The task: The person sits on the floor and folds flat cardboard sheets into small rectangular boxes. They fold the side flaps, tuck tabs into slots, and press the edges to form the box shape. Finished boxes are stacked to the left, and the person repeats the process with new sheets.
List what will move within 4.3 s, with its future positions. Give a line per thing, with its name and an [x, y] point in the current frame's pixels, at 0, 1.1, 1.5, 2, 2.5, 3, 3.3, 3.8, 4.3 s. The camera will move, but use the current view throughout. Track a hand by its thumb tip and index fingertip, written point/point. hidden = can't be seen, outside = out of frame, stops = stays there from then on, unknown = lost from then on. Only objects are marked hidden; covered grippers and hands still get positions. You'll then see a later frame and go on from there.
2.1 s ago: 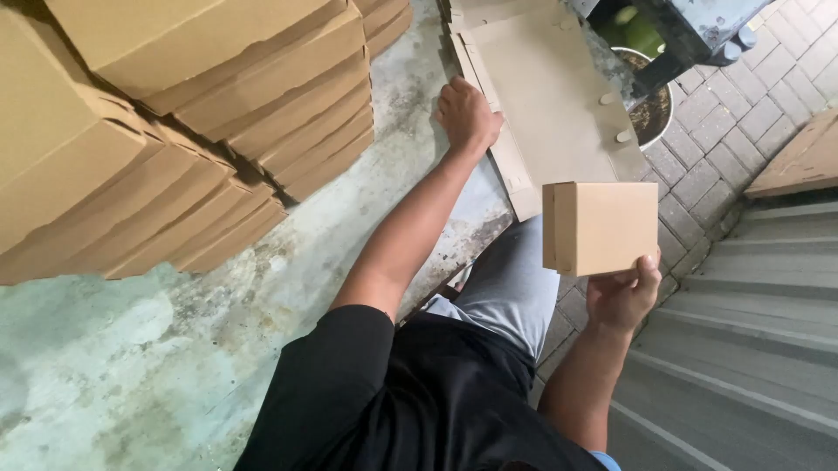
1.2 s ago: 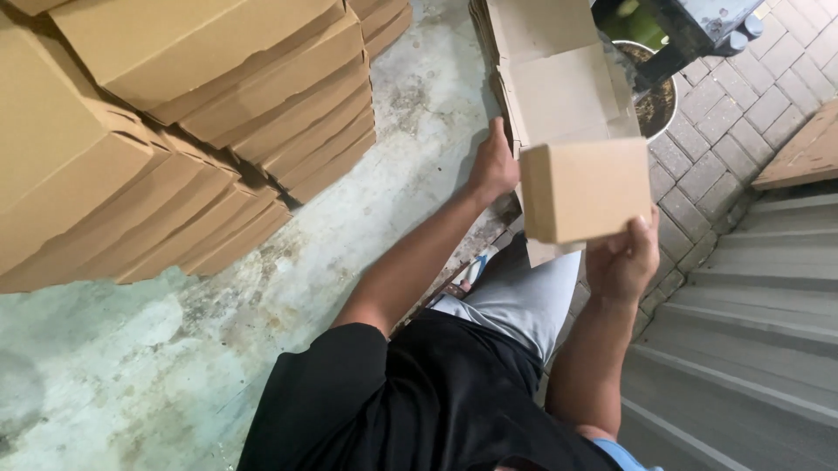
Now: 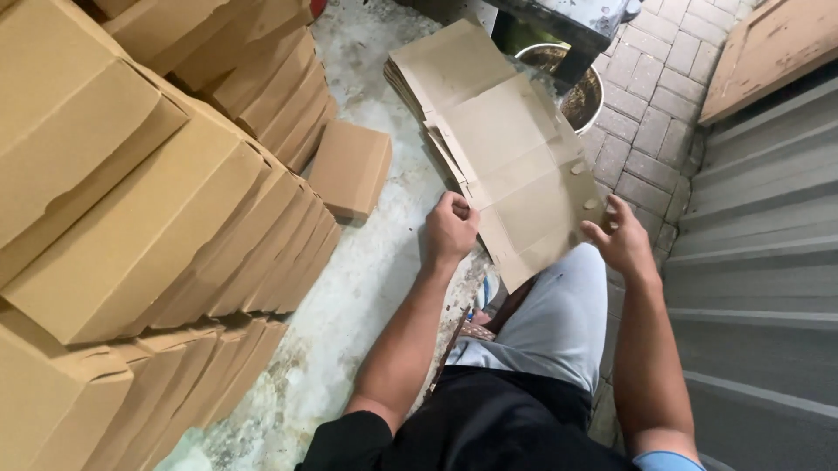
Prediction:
foldable brown cardboard box sheet: [504, 147] [471, 163] [478, 167] [470, 165] [461, 171] [447, 175] [438, 177] [537, 164] [500, 164]
left hand: [470, 213]/[463, 209] [508, 269]/[507, 260] [492, 255]/[488, 253] [490, 247]/[492, 245] [489, 254]/[489, 245] [493, 253]/[492, 242] [485, 251]/[487, 238] [455, 230]/[423, 207] [466, 232]/[465, 247]
right hand: [584, 224]/[611, 196] [533, 240]/[526, 238] [523, 244]/[525, 244] [501, 247]/[502, 246] [497, 250]/[497, 249] [510, 246]/[507, 245] [484, 257]/[493, 251] [583, 234]/[585, 241] [472, 277]/[482, 250]

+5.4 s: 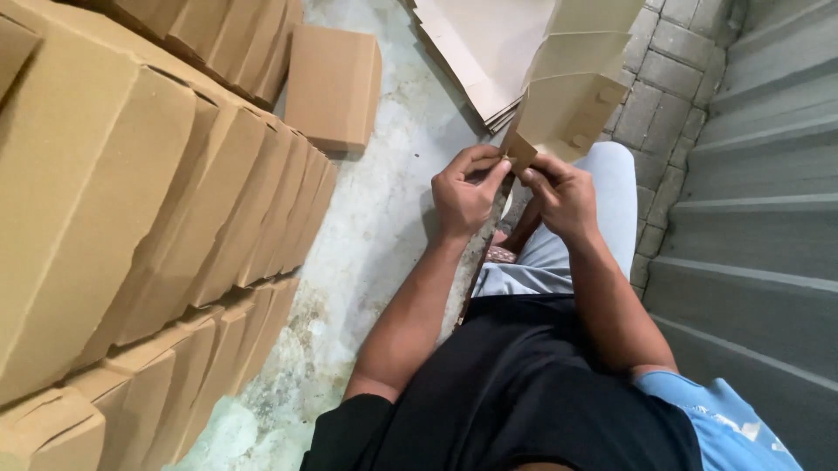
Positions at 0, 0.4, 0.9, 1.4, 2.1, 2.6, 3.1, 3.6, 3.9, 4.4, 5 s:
foldable brown cardboard box sheet: [576, 68] [576, 69] [604, 76] [588, 71] [553, 59] [590, 109] [483, 157] [471, 163] [431, 165] [431, 170] [474, 196]
left hand: [512, 162]/[501, 151] [514, 164]/[506, 155] [524, 183]/[526, 162] [514, 174]/[517, 169] [443, 150]/[435, 159] [489, 162]/[487, 149] [559, 202]/[545, 186] [535, 206]/[535, 198] [513, 181]/[513, 166] [513, 180]/[512, 174] [545, 190]/[536, 189]
right hand: [517, 171]/[516, 162] [508, 167]/[512, 156] [515, 168]/[521, 163] [518, 167]/[514, 161] [664, 172]/[726, 156] [579, 181]/[609, 155] [499, 241]/[503, 205] [512, 247]/[512, 201] [520, 216]/[528, 197] [544, 190]/[541, 192] [551, 185]/[551, 189]

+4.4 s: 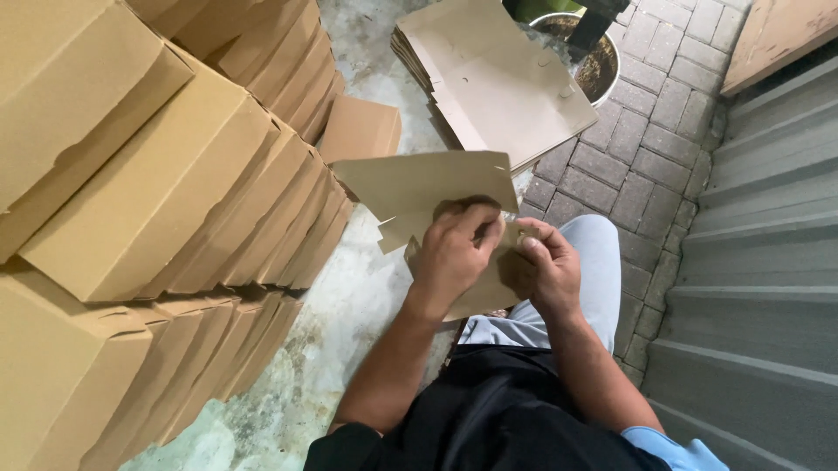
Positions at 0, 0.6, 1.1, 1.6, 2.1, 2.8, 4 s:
foldable brown cardboard box sheet: [432, 209] [466, 234] [485, 248] [484, 249] [478, 242] [528, 230] [509, 210]
left hand: [497, 219]/[496, 214] [523, 229]/[516, 229] [529, 233]/[520, 230] [532, 226]/[520, 221] [532, 222]/[517, 216] [498, 217]/[481, 209] [459, 207]/[445, 177]
right hand: [528, 238]/[525, 240] [533, 234]/[534, 238] [536, 235]/[540, 242] [540, 236]/[541, 239] [524, 248]/[531, 240] [571, 215]/[577, 205] [589, 216]/[621, 215]

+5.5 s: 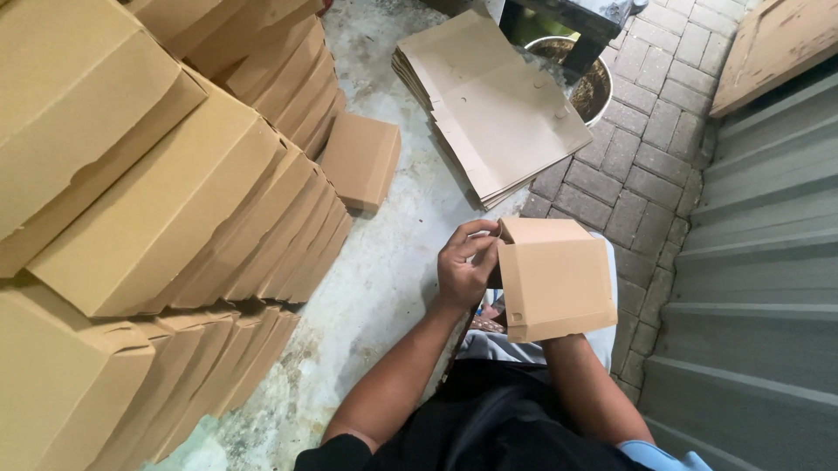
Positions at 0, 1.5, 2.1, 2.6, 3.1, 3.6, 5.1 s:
foldable brown cardboard box sheet: [553, 275] [554, 287] [526, 235] [528, 255] [524, 234] [483, 242] [471, 236]
left hand: [500, 242]/[502, 239] [521, 267]/[532, 253] [466, 228]/[471, 227] [492, 240]/[496, 230] [472, 236]/[462, 223] [532, 285]/[500, 264] [527, 268]/[525, 270]
right hand: [534, 239]/[546, 236] [556, 238]/[566, 230] [587, 231]/[587, 206] [570, 240]/[570, 237] [562, 255]/[598, 240] [515, 287]/[519, 266] [532, 270]/[533, 268]

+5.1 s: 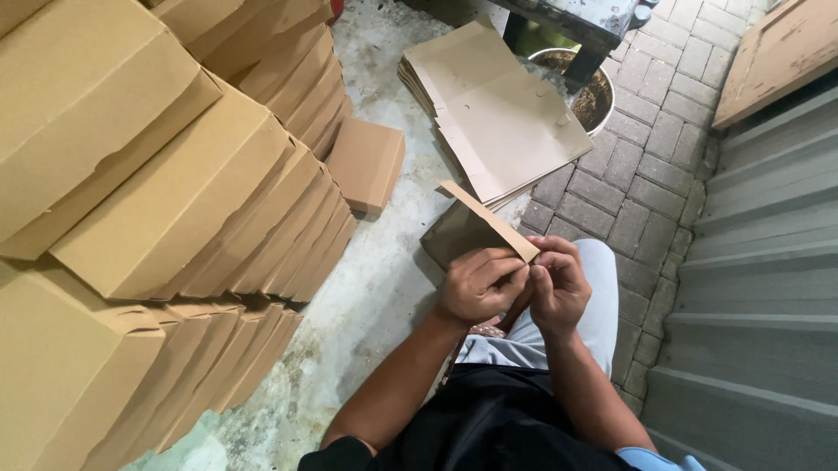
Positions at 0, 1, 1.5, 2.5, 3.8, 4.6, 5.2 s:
foldable brown cardboard box sheet: [474, 233] [476, 249] [471, 242] [513, 257] [546, 246] [545, 261] [543, 264]
left hand: [528, 263]/[526, 265] [540, 271]/[541, 269] [533, 266]/[531, 259] [463, 225]/[439, 202] [527, 263]/[536, 263] [526, 259]/[525, 252] [526, 258]/[526, 256]
right hand: [533, 267]/[535, 265] [542, 271]/[542, 267] [535, 274]/[536, 259] [568, 255]/[589, 233] [542, 271]/[544, 264] [540, 263]/[538, 263] [537, 260]/[534, 264]

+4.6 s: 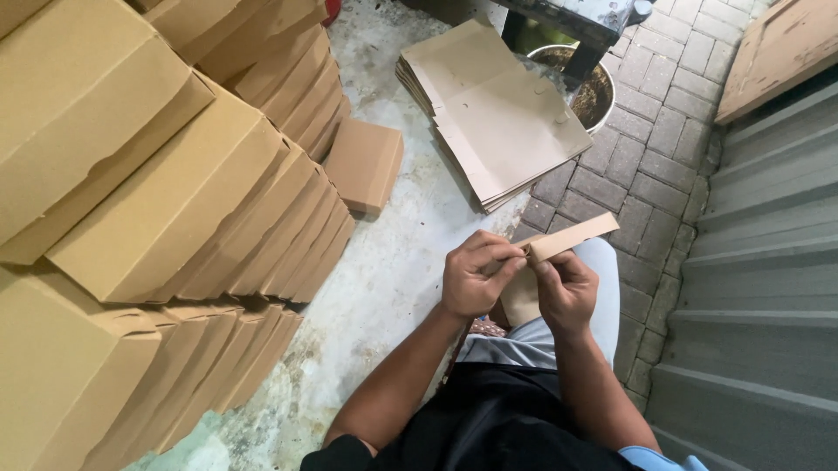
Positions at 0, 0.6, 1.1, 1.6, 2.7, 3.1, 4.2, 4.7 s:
foldable brown cardboard box sheet: [543, 259] [542, 262] [538, 261] [542, 249] [544, 212] [551, 222] [555, 236] [527, 215]
left hand: [524, 257]/[523, 250] [524, 256]/[524, 253] [524, 265]/[523, 261] [531, 273]/[535, 241] [461, 220]/[456, 202] [502, 256]/[508, 222] [526, 286]/[548, 258] [508, 261]/[505, 225]
right hand: [539, 261]/[537, 261] [536, 258]/[533, 262] [530, 261]/[530, 260] [529, 259]/[523, 260] [628, 237]/[637, 206] [583, 247]/[621, 212] [598, 235]/[615, 237] [522, 267]/[538, 243]

